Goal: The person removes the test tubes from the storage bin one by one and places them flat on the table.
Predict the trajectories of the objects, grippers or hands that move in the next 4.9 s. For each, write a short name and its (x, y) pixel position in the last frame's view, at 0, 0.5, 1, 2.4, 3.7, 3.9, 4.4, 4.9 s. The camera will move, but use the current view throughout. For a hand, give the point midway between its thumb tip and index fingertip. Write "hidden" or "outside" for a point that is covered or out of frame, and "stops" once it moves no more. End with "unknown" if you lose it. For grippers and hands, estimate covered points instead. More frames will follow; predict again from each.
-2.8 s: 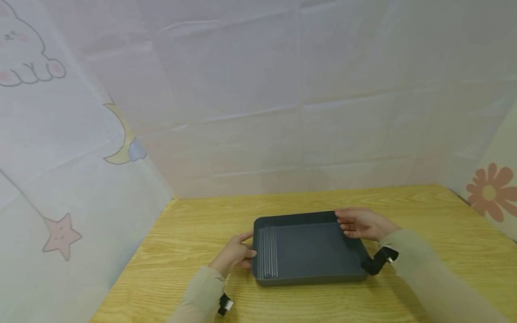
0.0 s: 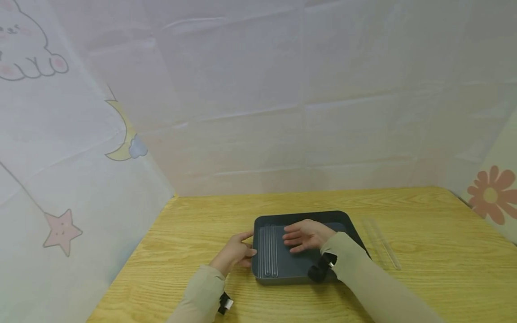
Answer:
clear test tube: (275, 251) (275, 251) (275, 251) (270, 249) (291, 243) (295, 243) (304, 243) (310, 241)
right hand: (291, 232) (286, 233) (282, 235) (273, 238) (288, 223) (292, 222) (303, 221) (309, 220)

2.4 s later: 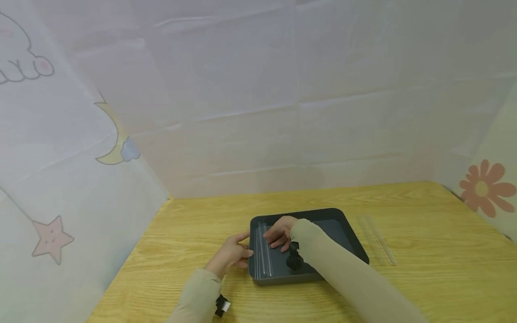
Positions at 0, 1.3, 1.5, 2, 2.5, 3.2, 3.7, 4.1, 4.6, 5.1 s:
clear test tube: (267, 249) (287, 242) (291, 242) (300, 242) (307, 240) (323, 239) (334, 238) (342, 238) (354, 238) (363, 237)
right hand: (270, 238) (284, 222) (288, 221) (299, 220) (305, 219) (319, 215) (329, 214) (338, 215) (348, 214) (361, 217)

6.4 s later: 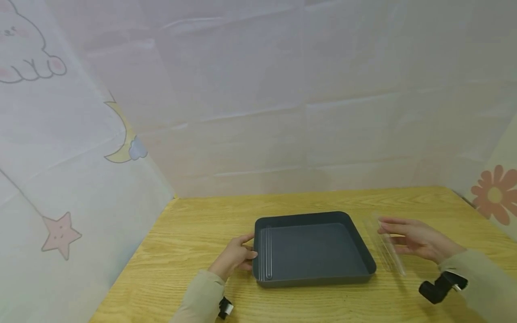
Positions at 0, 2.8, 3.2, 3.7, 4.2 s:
clear test tube: (389, 245) (400, 245) stops
right hand: (389, 223) (398, 227) stops

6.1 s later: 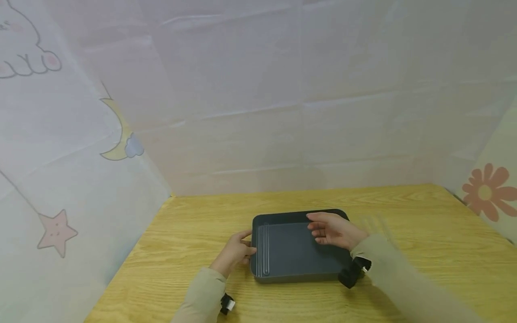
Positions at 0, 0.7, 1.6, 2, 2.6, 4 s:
right hand: (314, 217) (303, 218) (292, 229) (286, 232) (277, 234) (263, 240)

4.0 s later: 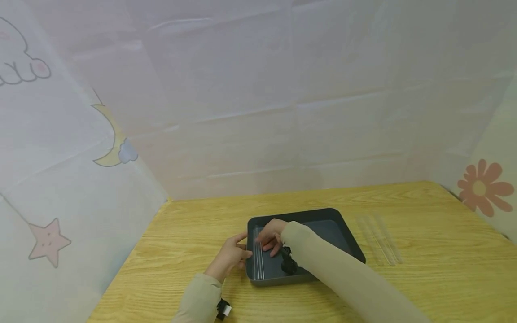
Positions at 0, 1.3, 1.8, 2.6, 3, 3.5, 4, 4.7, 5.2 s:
clear test tube: (259, 250) (285, 245) (292, 244) (305, 242) (310, 241) (318, 240) (325, 241) (342, 241) (354, 239)
right hand: (261, 243) (281, 231) (289, 228) (302, 225) (308, 223) (316, 221) (323, 222) (341, 221) (355, 219)

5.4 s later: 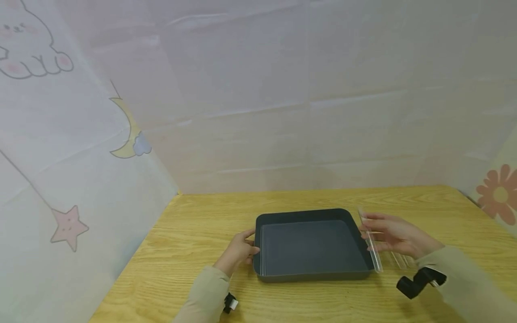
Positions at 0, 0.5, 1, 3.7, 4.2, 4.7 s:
clear test tube: (370, 240) (377, 240) (386, 242) hidden hidden (417, 244)
right hand: (369, 220) (374, 220) (382, 221) unknown

